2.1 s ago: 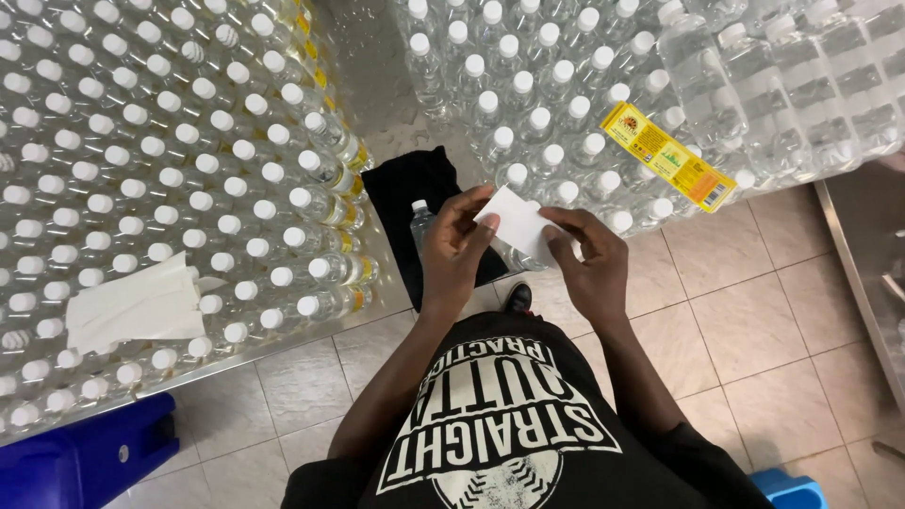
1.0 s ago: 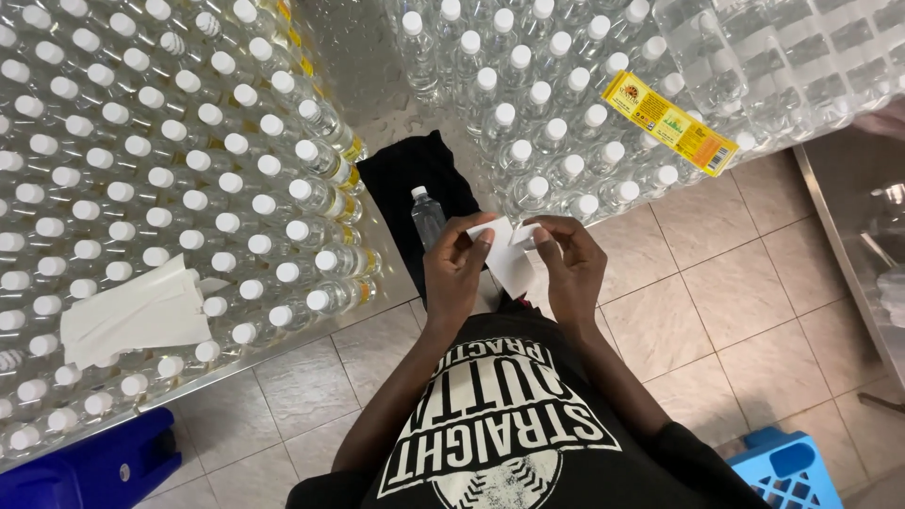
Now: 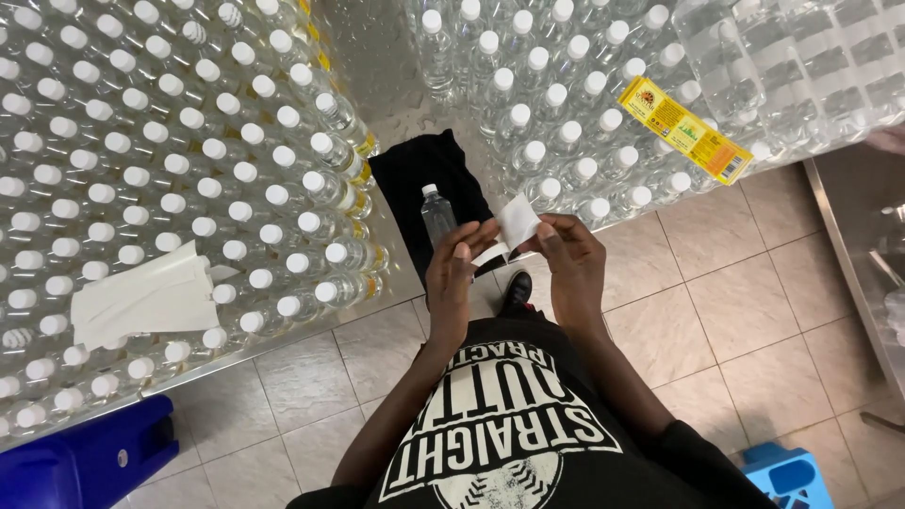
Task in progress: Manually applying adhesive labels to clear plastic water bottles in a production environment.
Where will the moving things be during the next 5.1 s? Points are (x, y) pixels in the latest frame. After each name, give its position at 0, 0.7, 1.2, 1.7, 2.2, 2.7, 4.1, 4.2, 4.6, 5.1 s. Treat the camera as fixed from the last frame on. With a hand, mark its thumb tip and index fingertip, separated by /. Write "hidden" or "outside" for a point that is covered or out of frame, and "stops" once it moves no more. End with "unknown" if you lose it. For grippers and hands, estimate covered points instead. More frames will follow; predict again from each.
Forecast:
yellow adhesive label: (518, 223) (454, 250) (483, 220) (479, 227) (463, 233) (441, 238) (454, 263) (453, 263) (453, 263) (451, 256)
white backing paper strip: (491, 253) (408, 244) (130, 301) (142, 299) stops
left hand: (464, 249)/(480, 223) (375, 237)/(395, 217) (38, 333)/(33, 305) (69, 326)/(31, 325) (470, 263)/(453, 234) (426, 244)/(418, 234) (444, 263)/(435, 268) (445, 263)/(435, 268) (448, 265)/(436, 269) (447, 256)/(437, 261)
right hand: (542, 226)/(535, 220) (484, 250)/(478, 244) (508, 226)/(509, 224) (521, 229)/(517, 221) (478, 240)/(471, 231) (472, 278)/(463, 275) (472, 257)/(479, 257) (471, 257)/(479, 257) (468, 259)/(477, 257) (462, 252)/(477, 248)

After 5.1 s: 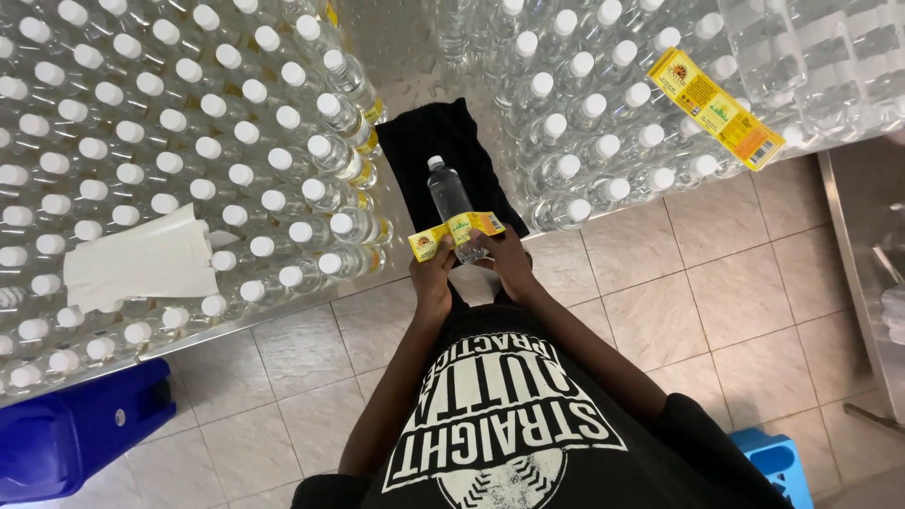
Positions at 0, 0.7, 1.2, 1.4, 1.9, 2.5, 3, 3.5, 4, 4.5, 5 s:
clear water bottle with white cap: (451, 204) (431, 224) (428, 222) (431, 223) (501, 225) (533, 220) (506, 237) (373, 178) (367, 185) stops
clear water bottle with white cap: hidden hidden hidden hidden hidden hidden hidden hidden hidden (430, 20) (440, 161)
yellow adhesive label: (457, 232) (483, 231) (472, 250) (477, 246) (435, 221) (481, 220) (480, 262) hidden hidden hidden hidden
left hand: (453, 232)/(442, 236) (411, 198)/(403, 183) (438, 205)/(417, 192) (446, 212)/(414, 188) (527, 256)/(475, 185) (495, 246)/(471, 208) (511, 287)/(492, 237) (446, 289)/(429, 272) (437, 280)/(434, 267) (422, 291)/(423, 277) (442, 290)/(444, 276)
right hand: (469, 228)/(484, 225) (495, 235)/(504, 194) (452, 256)/(470, 200) (468, 259)/(472, 202) (483, 244)/(514, 218) (499, 250)/(545, 199) (498, 272)/(509, 225) (370, 203)/(374, 157) (416, 119)/(408, 82) (428, 32)/outside (438, 145)/(474, 113)

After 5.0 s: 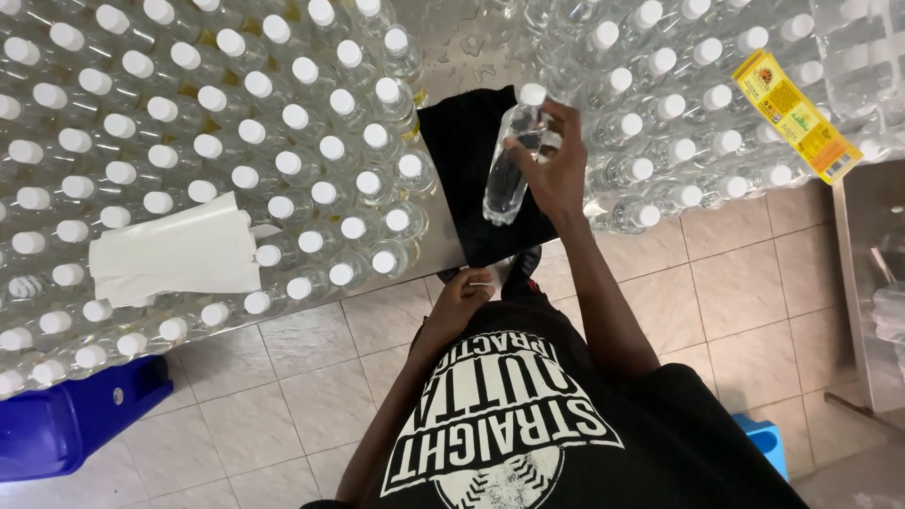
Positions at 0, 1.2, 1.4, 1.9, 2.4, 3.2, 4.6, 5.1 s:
clear water bottle with white cap: (513, 158) (515, 195) stops
yellow adhesive label: hidden (837, 125) (837, 125) (833, 125) (853, 118) (678, 221) (631, 226) (641, 238)
left hand: (493, 290)/(491, 273) (520, 213)/(541, 154) (543, 207)/(594, 164) (622, 230)/(632, 195) (612, 221)/(616, 198) (616, 215)/(604, 192) (568, 221)/(551, 194) (580, 243)/(589, 211)
right hand: (506, 139)/(548, 106) (522, 290)/(520, 222) (572, 268)/(590, 181) (762, 141)/(772, 115) (819, 136)/(807, 123) (627, 217)/(641, 186) (643, 208)/(634, 205) (573, 243)/(567, 235)

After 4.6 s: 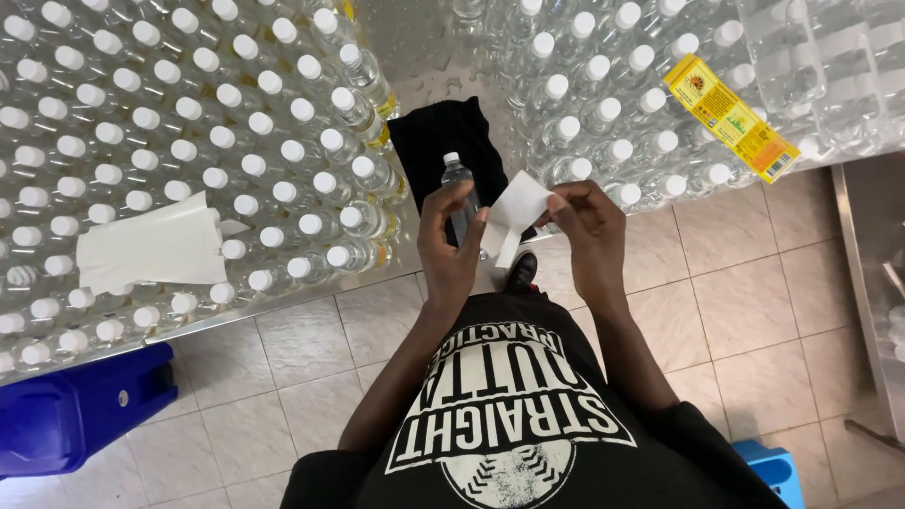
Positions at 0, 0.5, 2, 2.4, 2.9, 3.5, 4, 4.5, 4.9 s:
yellow adhesive label: (519, 206) (519, 215) (460, 198) (402, 253) (442, 248) (467, 219) (473, 230) stops
white backing paper strip: (499, 240) hidden (148, 247) stops
left hand: (485, 210)/(466, 184) (490, 229)/(505, 201) (76, 265)/(45, 270) (385, 243)/(416, 231) (446, 251)/(422, 203) (482, 268)/(474, 249) (465, 237)/(460, 241) stops
right hand: (554, 197)/(549, 195) (484, 228)/(478, 221) (508, 204)/(511, 193) (464, 295)/(441, 304) (494, 259)/(482, 228) (500, 228)/(501, 230) (496, 229)/(501, 238) (488, 227)/(494, 232) (489, 230)/(494, 233)

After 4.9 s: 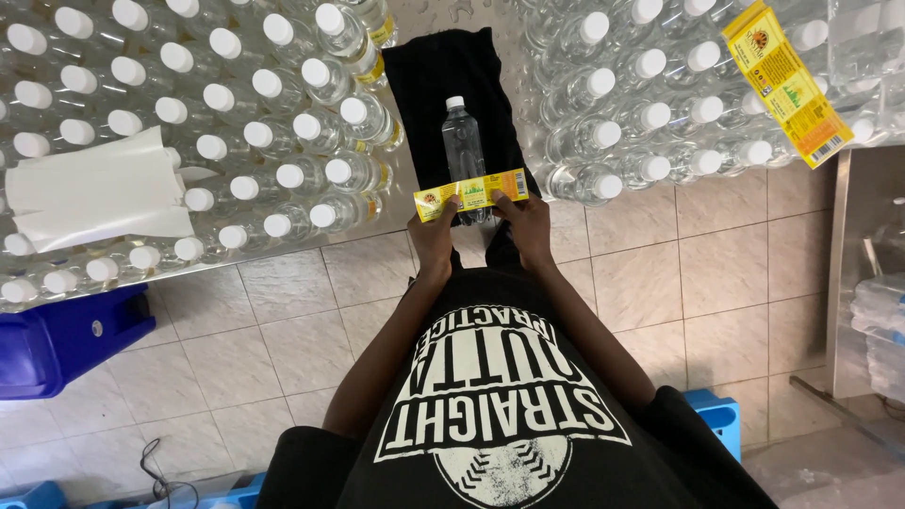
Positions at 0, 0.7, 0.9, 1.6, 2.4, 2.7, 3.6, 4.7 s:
clear water bottle with white cap: (465, 156) (464, 149) (464, 131) (439, 162) (473, 183) (537, 196) (578, 235) (410, 195)
yellow adhesive label: (472, 194) (467, 186) (471, 182) (504, 179) (520, 223) (459, 185) (531, 219) (387, 200)
left hand: (459, 194)/(453, 201) (465, 189)/(455, 193) (462, 190)/(449, 184) (436, 132)/(393, 113) (505, 178)/(460, 130) (594, 235)/(560, 133) (547, 222)/(544, 183) (489, 277)/(482, 229)
right hand: (489, 191)/(494, 194) (479, 185)/(488, 179) (484, 190)/(497, 176) (499, 225)/(527, 182) (519, 236)/(523, 168) (517, 211)/(554, 170) (532, 264)/(569, 204) (400, 221)/(408, 172)

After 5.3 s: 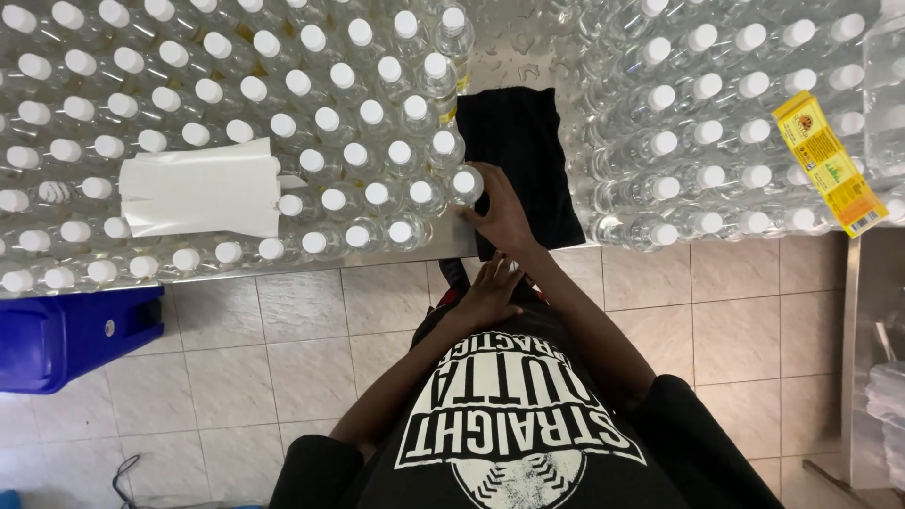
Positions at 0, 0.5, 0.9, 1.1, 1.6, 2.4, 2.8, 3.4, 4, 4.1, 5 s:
clear water bottle with white cap: hidden hidden hidden hidden (605, 95) (545, 201) (666, 209) stops
yellow adhesive label: (830, 164) (830, 164) (830, 164) (830, 164) (830, 164) (830, 164) (830, 164) (842, 163) (681, 231) (684, 232) (694, 239)
left hand: (524, 314)/(525, 269) (519, 311)/(521, 276) (471, 352)/(499, 343) (465, 390)/(501, 360) (486, 363)/(512, 337) (530, 339)/(547, 340) (559, 337)/(569, 342) (617, 299)/(630, 276) (665, 215)/(655, 186) (666, 222)/(657, 196) (624, 189)/(620, 161)
right hand: (457, 207)/(467, 166) (512, 130)/(537, 83) unknown

